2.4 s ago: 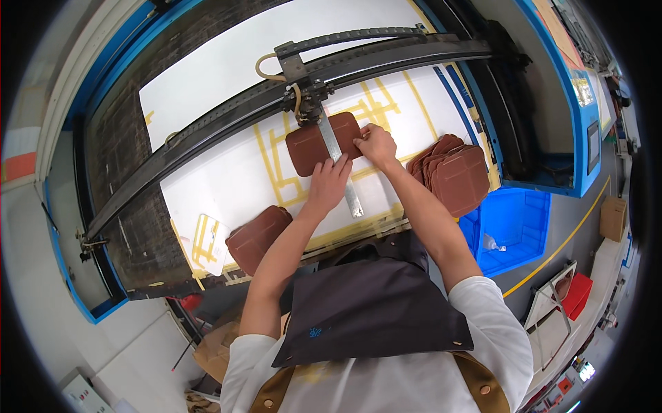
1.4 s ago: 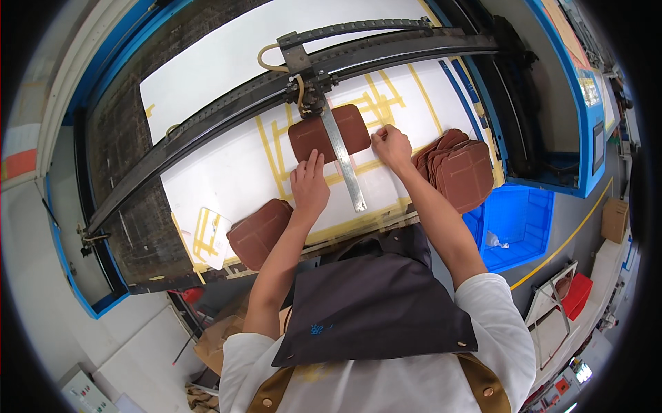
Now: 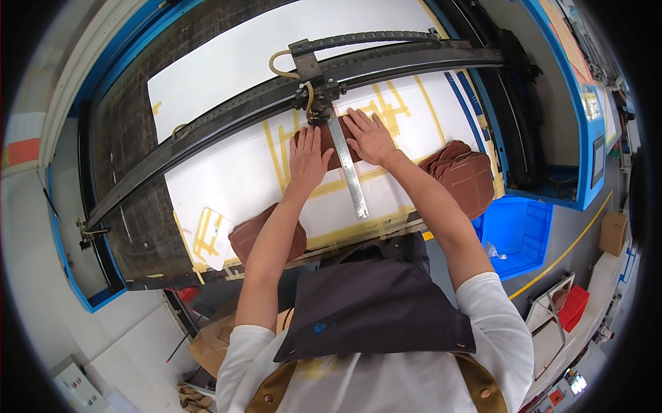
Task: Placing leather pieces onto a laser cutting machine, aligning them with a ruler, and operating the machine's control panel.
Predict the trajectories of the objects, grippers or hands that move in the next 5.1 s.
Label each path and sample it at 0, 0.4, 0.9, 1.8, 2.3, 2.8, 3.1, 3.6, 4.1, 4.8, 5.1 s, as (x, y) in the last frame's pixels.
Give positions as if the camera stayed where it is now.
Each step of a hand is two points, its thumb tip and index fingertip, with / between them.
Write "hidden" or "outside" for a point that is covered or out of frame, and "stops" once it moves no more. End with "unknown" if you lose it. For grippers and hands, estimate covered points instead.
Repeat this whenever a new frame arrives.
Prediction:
steel ruler: (346, 163) (346, 163) (345, 164) (345, 161) (371, 157) (385, 153) (385, 153) (385, 153) (392, 161) (397, 162) (397, 162)
left hand: (329, 150)/(316, 129) (343, 183)/(340, 161) (351, 212)/(354, 197) (346, 189)/(350, 174) (346, 205)/(350, 191) (365, 229)/(367, 208) (369, 226)/(375, 207) (373, 230)/(378, 209) (330, 226)/(326, 216) (277, 206)/(264, 195) (276, 205)/(266, 198)
right hand: (351, 140)/(348, 119) (364, 165)/(357, 144) (359, 197)/(362, 183) (355, 184)/(360, 178) (374, 190)/(375, 192) (533, 187)/(541, 182) (606, 174)/(603, 172) (610, 173)/(609, 168) (382, 206)/(380, 196) (500, 175)/(499, 173) (497, 179)/(495, 180)

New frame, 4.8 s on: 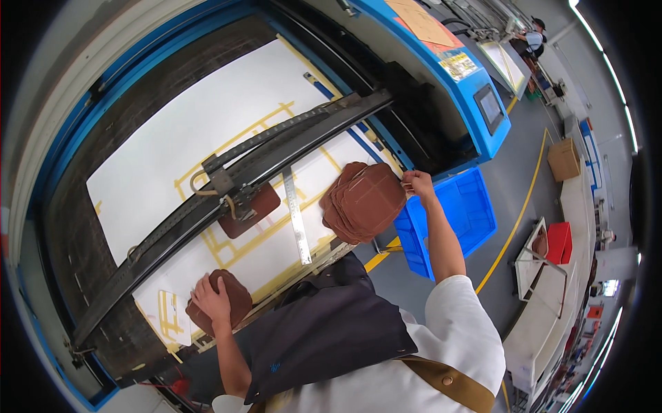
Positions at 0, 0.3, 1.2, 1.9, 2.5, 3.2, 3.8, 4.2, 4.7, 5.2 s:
brown leather piece: (372, 200) (376, 199) (379, 198) (339, 226) (298, 246) (293, 247) stops
left hand: (220, 280)/(206, 274) (218, 279)/(209, 276) (288, 269)/(286, 264) (320, 247)/(319, 227) (278, 255)/(276, 250) (268, 261)/(264, 262) (264, 258)/(265, 263) stops
right hand: (403, 177)/(402, 176) (402, 182)/(401, 183) (401, 182)/(403, 178) (384, 211)/(380, 197) (317, 228)/(318, 227) (310, 229)/(314, 230) stops

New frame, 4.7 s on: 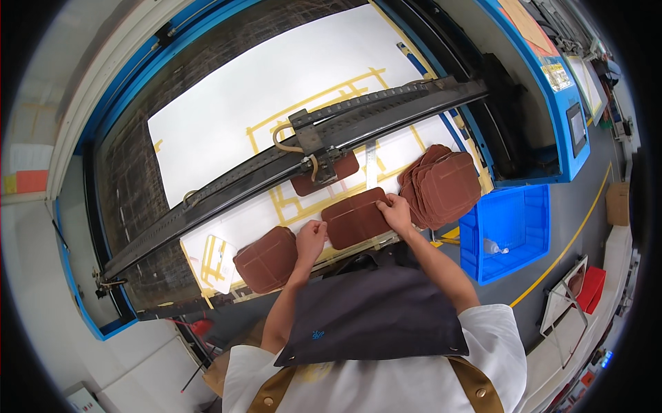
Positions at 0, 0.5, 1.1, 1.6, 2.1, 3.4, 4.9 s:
brown leather piece: (324, 171) (324, 171) (324, 171) (325, 166) (326, 168) (268, 262) (268, 262)
brown leather piece: (357, 218) (357, 219) (358, 219) (359, 220) (365, 218) (349, 216) (323, 167)
left hand: (325, 223)/(324, 227) (325, 223)/(323, 228) (306, 185)/(294, 175) (302, 169)/(279, 156) (318, 175)/(315, 177) (322, 232)/(304, 204) (301, 180)/(293, 169)
right hand: (378, 202)/(381, 202) (378, 202)/(380, 204) (379, 203)/(382, 203) (380, 203)/(383, 204) (385, 203)/(385, 204) (363, 206)/(363, 202) (364, 165)/(366, 159)

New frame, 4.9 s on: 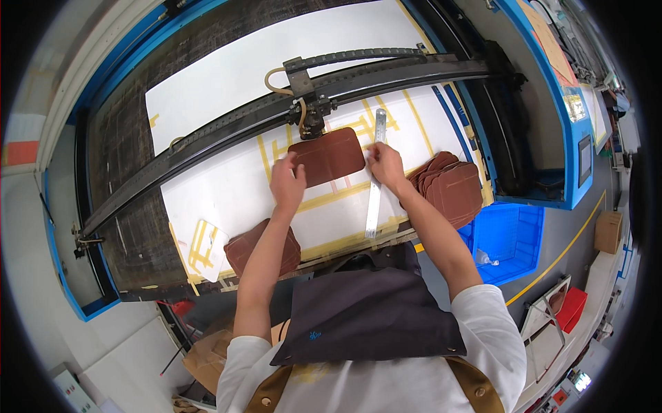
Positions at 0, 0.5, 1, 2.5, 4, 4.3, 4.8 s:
steel ruler: (376, 173) (374, 172) (350, 171) (384, 152) stops
left hand: (302, 168)/(295, 155) (330, 166)/(326, 150) (329, 165)/(323, 150) (326, 167)/(315, 146) (309, 190)/(293, 174) (305, 188)/(294, 169) (328, 206)/(315, 186)
right hand: (369, 160)/(372, 153) (372, 189)/(386, 169) (349, 186)/(353, 171) (329, 159)/(324, 139) unknown

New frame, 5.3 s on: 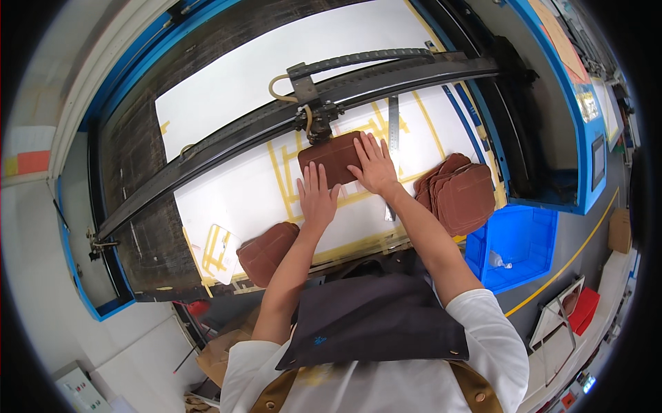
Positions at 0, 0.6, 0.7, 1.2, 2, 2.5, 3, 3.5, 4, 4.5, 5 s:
steel ruler: (394, 155) (394, 155) (394, 155) (394, 156) (394, 155) (396, 155) (396, 155) (393, 155) (361, 170) (346, 175) (347, 177)
left hand: (337, 187)/(321, 167) (348, 199)/(338, 177) (352, 200)/(343, 177) (350, 202)/(337, 181) (343, 209)/(323, 189) (343, 212)/(321, 194) unknown
right hand: (350, 167)/(358, 138) (351, 170)/(353, 142) (351, 174)/(352, 146) (384, 184)/(396, 161) (393, 181)/(401, 161) (398, 182)/(405, 164) (395, 181)/(406, 165) (394, 182)/(404, 166) (363, 198)/(366, 183) (354, 208)/(355, 171) (357, 210)/(355, 169)

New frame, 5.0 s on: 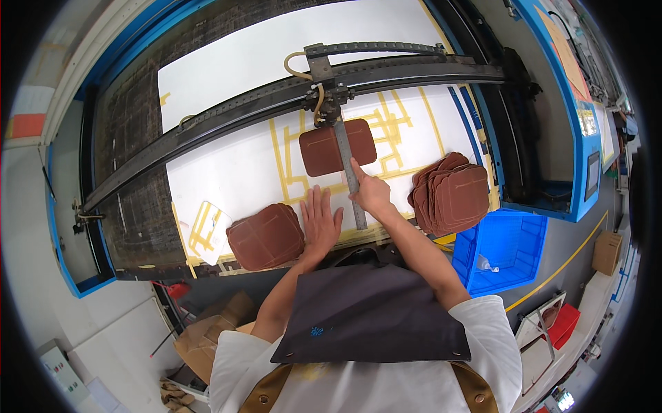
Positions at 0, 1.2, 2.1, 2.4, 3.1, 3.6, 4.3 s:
left hand: (340, 211)/(325, 191) (337, 210)/(325, 190) (350, 168)/(348, 150) (349, 173)/(345, 152) (341, 159)/(332, 140) (351, 165)/(348, 146) (330, 160)/(327, 143)
right hand: (353, 199)/(355, 158) (354, 194)/(351, 159) (353, 151)/(351, 131) (359, 161)/(359, 138) (355, 155)/(359, 132) (359, 150)/(362, 128) (357, 152)/(356, 131)

